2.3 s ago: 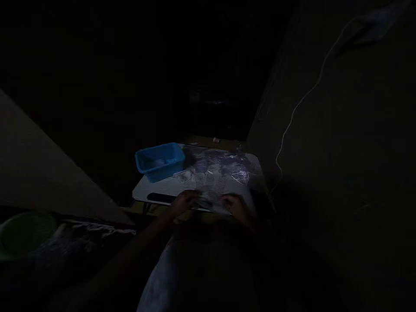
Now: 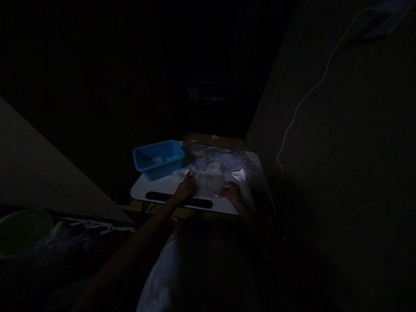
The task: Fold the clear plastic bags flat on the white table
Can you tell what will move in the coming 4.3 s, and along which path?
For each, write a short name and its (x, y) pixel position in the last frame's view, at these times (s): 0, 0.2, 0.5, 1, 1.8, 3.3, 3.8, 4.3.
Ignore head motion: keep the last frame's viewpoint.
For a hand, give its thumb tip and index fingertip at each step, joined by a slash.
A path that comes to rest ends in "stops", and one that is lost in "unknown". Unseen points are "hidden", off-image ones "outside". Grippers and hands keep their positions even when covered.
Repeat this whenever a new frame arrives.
left hand: (194, 189)/(190, 171) (195, 189)/(193, 175) (198, 190)/(199, 180) (196, 190)/(199, 184) (212, 196)/(210, 184) (208, 191)/(207, 182) stops
right hand: (223, 190)/(222, 184) (222, 189)/(222, 184) (223, 188)/(223, 184) (224, 188)/(224, 183) (226, 190)/(225, 184) (228, 191)/(226, 186) (213, 191)/(213, 180) (219, 193)/(223, 183)

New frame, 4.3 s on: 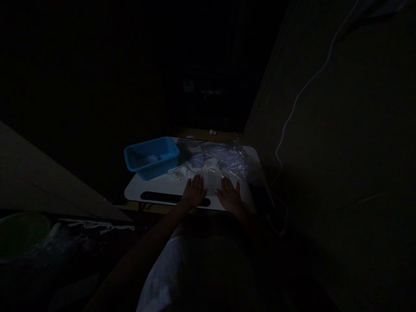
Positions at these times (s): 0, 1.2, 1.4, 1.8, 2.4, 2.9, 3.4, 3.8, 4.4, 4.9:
right hand: (216, 190)/(221, 180) (218, 185)/(223, 176) (206, 187)/(208, 176) (214, 183)/(219, 174) (210, 187)/(213, 176) (217, 185)/(221, 175) (218, 185)/(220, 175) (218, 185)/(221, 175) (221, 183)/(225, 175) (212, 185)/(212, 176)

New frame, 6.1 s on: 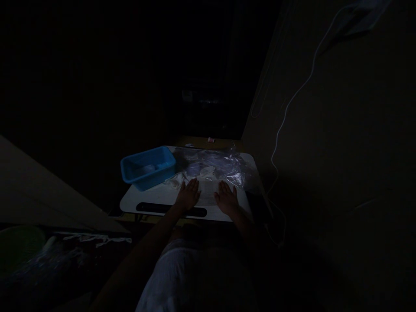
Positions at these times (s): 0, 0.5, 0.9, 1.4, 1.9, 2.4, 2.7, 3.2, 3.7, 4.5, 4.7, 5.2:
left hand: (199, 191)/(199, 182) (200, 191)/(199, 182) (200, 191)/(199, 182) (198, 191)/(199, 183) (198, 189)/(197, 182) (197, 190)/(199, 183) (213, 194)/(216, 188) (211, 195)/(206, 185) unknown

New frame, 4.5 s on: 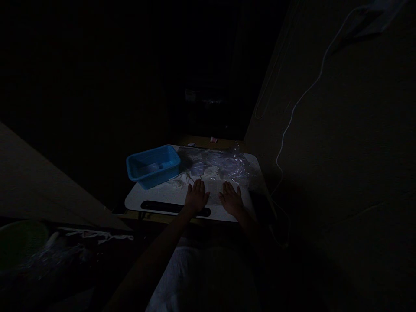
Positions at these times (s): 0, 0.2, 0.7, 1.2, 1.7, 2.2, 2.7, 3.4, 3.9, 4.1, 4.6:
left hand: (208, 192)/(203, 182) (205, 190)/(202, 181) (210, 203)/(215, 192) (219, 200)/(223, 196) (214, 193)/(217, 189) (209, 183)/(211, 183) (205, 189)/(206, 189) (200, 190)/(201, 188) (197, 190)/(202, 190) (200, 189)/(204, 184) (203, 200)/(205, 189)
right hand: (220, 193)/(222, 184) (220, 194)/(222, 184) (220, 193)/(222, 184) (224, 191)/(222, 183) (228, 188)/(228, 180) (235, 179)/(221, 181) (222, 192)/(222, 191) (225, 190)/(223, 187) (225, 189)/(224, 187) (224, 190)/(223, 182) (210, 198)/(207, 189)

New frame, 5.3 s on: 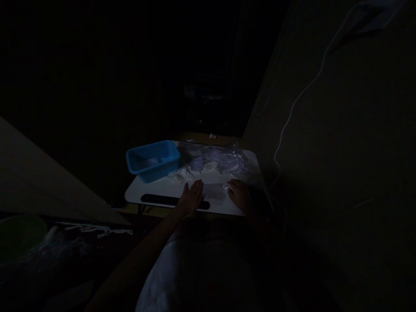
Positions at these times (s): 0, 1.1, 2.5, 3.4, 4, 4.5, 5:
right hand: (229, 190)/(227, 184) (229, 187)/(227, 184) (215, 188)/(212, 180) (214, 194)/(216, 184) (220, 193)/(222, 183) (226, 191)/(229, 183) (220, 186)/(216, 179)

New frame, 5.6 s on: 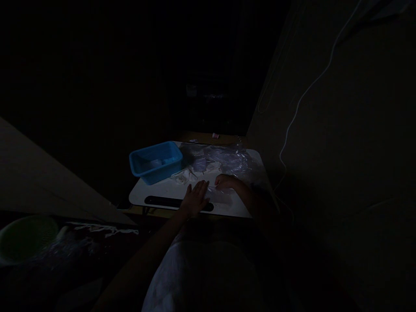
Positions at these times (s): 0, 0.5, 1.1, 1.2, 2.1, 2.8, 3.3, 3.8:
clear plastic bag: (217, 195) (218, 196) (214, 191) stops
left hand: (208, 198)/(208, 183) (209, 199)/(205, 182) (207, 189)/(205, 192) (207, 185)/(204, 186) (213, 186)/(210, 187) (208, 187)/(211, 188) (203, 188)/(212, 185) (211, 191)/(215, 182)

